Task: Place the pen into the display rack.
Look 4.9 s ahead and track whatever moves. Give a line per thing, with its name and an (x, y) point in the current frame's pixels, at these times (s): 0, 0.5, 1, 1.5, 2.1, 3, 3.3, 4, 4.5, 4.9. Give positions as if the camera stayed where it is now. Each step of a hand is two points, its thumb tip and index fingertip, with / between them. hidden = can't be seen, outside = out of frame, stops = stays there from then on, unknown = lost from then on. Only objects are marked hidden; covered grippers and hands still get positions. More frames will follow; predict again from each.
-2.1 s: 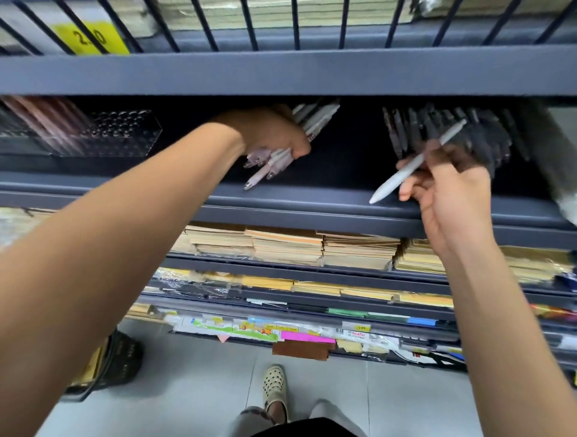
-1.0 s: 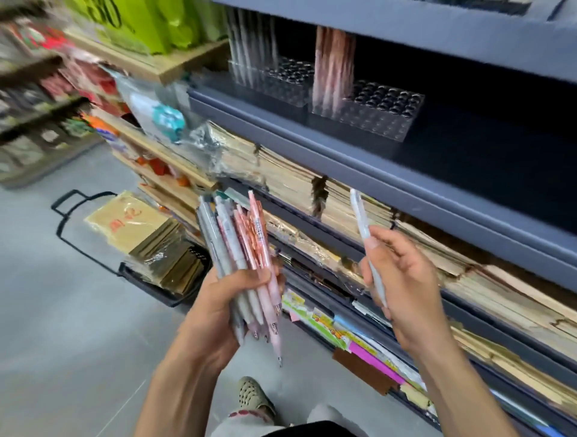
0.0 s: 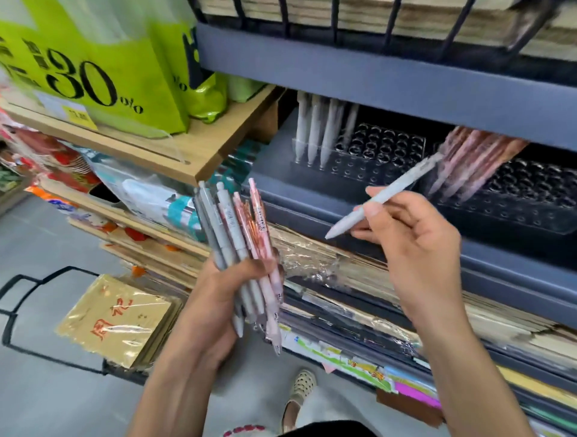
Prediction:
bunch of grey and pink pens: (243, 259) (243, 232) (241, 237) (236, 242) (291, 263) (409, 268) (384, 259) (335, 268) (326, 268) (311, 273)
white pen: (384, 196) (407, 127) (359, 118) (350, 119) stops
pink pen: (265, 236) (268, 216) (267, 224) (264, 231) (320, 257) (524, 237) outside (516, 149) hidden hidden
white pen: (239, 245) (244, 218) (244, 225) (241, 229) (299, 249) (417, 251) (393, 242) (340, 253) (332, 253) (318, 260)
left hand: (276, 271)/(278, 256) (269, 248)/(274, 241) (269, 254)/(275, 240) (263, 260)/(268, 254) (315, 286)/(318, 285) (450, 290)/(449, 275) (428, 272)/(424, 253) (375, 282)/(364, 266) (365, 286)/(361, 270) (343, 296)/(347, 282)
right hand: (369, 205)/(368, 190) (381, 134)/(388, 121) (365, 97)/(379, 97) (352, 99)/(362, 117) (329, 240)/(332, 245) (499, 255)/(482, 239) outside (520, 139)/(522, 131) (491, 144)/(507, 124) (489, 159)/(515, 133)

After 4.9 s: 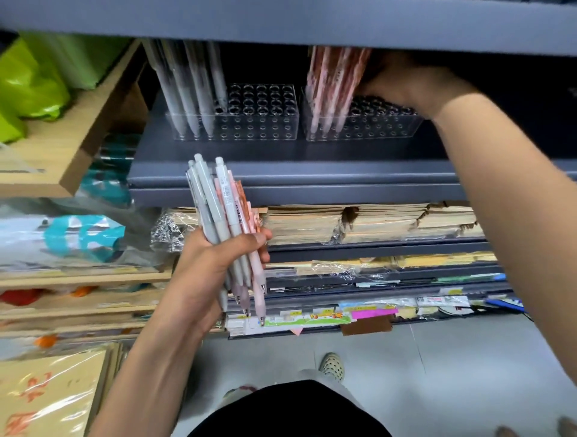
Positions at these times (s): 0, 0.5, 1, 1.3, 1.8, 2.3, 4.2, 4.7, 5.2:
bunch of grey and pink pens: (231, 234) (222, 260) (245, 279) (285, 271) (343, 231) (335, 228) hidden hidden (313, 219)
pink pen: hidden (270, 231) (281, 254) (327, 210) (390, 86) (326, 88) (318, 94) hidden hidden
pink pen: hidden hidden hidden hidden (351, 241) (342, 240) hidden hidden (354, 91)
white pen: (234, 219) (227, 243) (249, 263) (292, 255) (345, 212) (336, 210) hidden hidden (318, 203)
left hand: (267, 241)/(267, 230) (255, 276)/(261, 255) (271, 296)/(282, 272) (317, 291)/(315, 270) (372, 245)/(373, 224) (369, 232)/(362, 219) unknown
right hand: (345, 91)/(357, 66) (256, 230)/(254, 225) (274, 217)/(263, 226) (338, 177)/(323, 181) (459, 77)/(474, 65) (389, 52)/(375, 52) unknown

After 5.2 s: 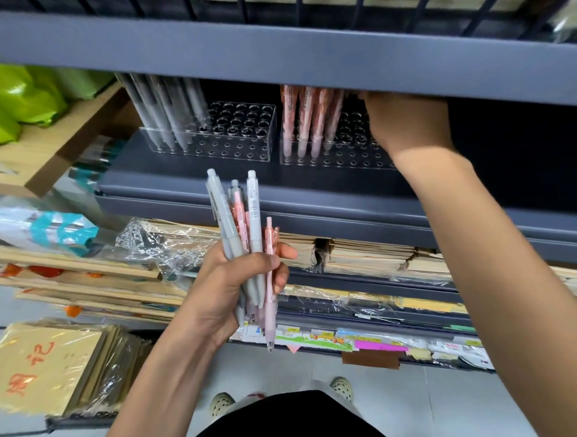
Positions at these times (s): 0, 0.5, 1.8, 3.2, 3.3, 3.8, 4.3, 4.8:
bunch of grey and pink pens: (247, 252) (272, 254) (233, 263) (263, 258) (258, 256) (155, 264) (63, 290) (72, 292)
pink pen: (270, 283) (292, 284) (388, 116) (334, 119) stops
white pen: (256, 236) (284, 236) (245, 250) (284, 246) (290, 237) (218, 203) (202, 93) (199, 105)
grey-green pen: hidden hidden hidden hidden (275, 259) (176, 264) (85, 289) (92, 296)
left hand: (280, 265)/(286, 256) (304, 267)/(312, 259) (273, 276)/(269, 254) (301, 270)/(289, 265) (293, 258)/(288, 255) (192, 258)/(192, 246) (95, 284)/(104, 274) (86, 292)/(103, 277)
right hand: (366, 89)/(364, 85) (299, 213)/(303, 214) (412, 120)/(425, 100) (284, 214)/(290, 217) (297, 201)/(293, 203) (227, 197)/(220, 188) (210, 92)/(205, 93) (190, 76)/(204, 69)

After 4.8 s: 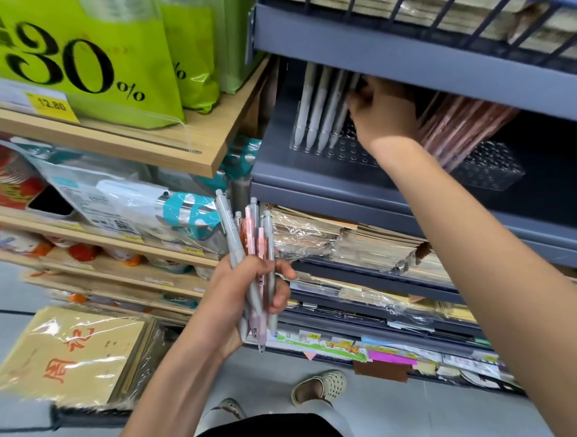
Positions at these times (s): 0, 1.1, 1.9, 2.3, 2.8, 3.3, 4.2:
bunch of grey and pink pens: (252, 267) (262, 253) (268, 244) (266, 240) (264, 242) (255, 258) (258, 273)
grey-green pen: (270, 272) (303, 238) (378, 131) (365, 109) (346, 116) stops
grey pen: hidden (270, 235) (276, 226) (276, 222) (274, 225) (265, 239) (269, 256)
left hand: (272, 267)/(272, 256) (287, 257)/(294, 257) (294, 248)/(284, 241) (294, 243)/(288, 242) (288, 247)/(283, 244) (280, 262)/(272, 257) (284, 278)/(276, 272)
right hand: (356, 89)/(357, 84) (321, 205)/(312, 198) (374, 136)/(379, 120) (377, 101)/(379, 101) (351, 110)/(363, 88) (350, 112)/(357, 102) (346, 111)/(350, 110)

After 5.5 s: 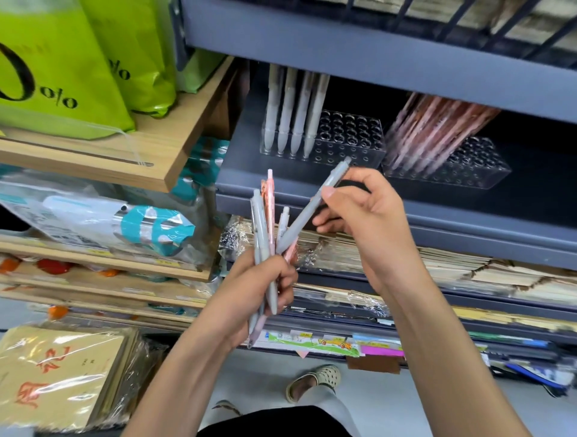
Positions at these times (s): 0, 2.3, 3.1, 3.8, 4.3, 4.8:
bunch of grey and pink pens: (269, 257) (262, 252) (324, 272) (410, 265) (412, 274) (384, 276)
grey pen: (313, 205) (330, 101) stops
pink pen: (271, 223) (269, 223) (426, 187) (486, 130) hidden hidden
light grey pen: (265, 250) (258, 250) (323, 263) (403, 258) (402, 266) (375, 268)
white pen: (280, 243) (274, 243) (337, 265) (421, 254) (426, 259) (403, 261)
left hand: (296, 276)/(284, 266) (287, 276)/(280, 272) (346, 295)/(337, 285) (439, 286)/(428, 288) (449, 283)/(440, 281) (423, 285)/(408, 281)
right hand: (325, 191)/(331, 181) (351, 80)/(358, 84) (462, 172)/(461, 171) (532, 132)/(532, 114) unknown

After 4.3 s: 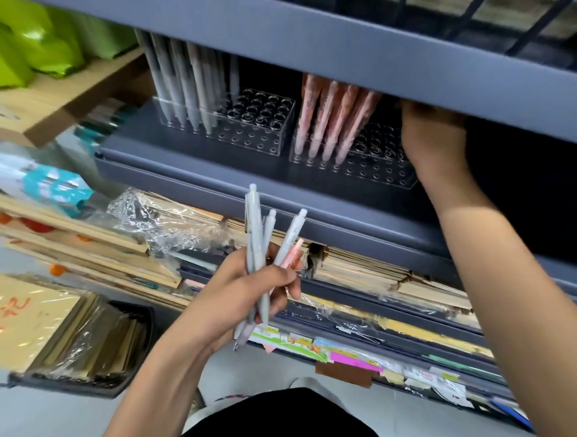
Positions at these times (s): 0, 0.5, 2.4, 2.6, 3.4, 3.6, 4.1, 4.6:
bunch of grey and pink pens: (264, 263) (244, 263) (62, 267) (58, 265) (69, 265) (63, 259) (105, 252) (122, 241)
light grey pen: (259, 254) (239, 253) hidden (238, 69) (231, 82) (201, 78) stops
white pen: (285, 250) (269, 250) (84, 234) (82, 238) (93, 238) (88, 233) (130, 230) (144, 200)
left hand: (297, 278)/(301, 277) (274, 277)/(280, 274) (79, 247)/(93, 254) (71, 250)/(96, 253) (87, 252)/(101, 252) (79, 248)/(93, 251) (123, 246)/(126, 251) (141, 233)/(155, 234)

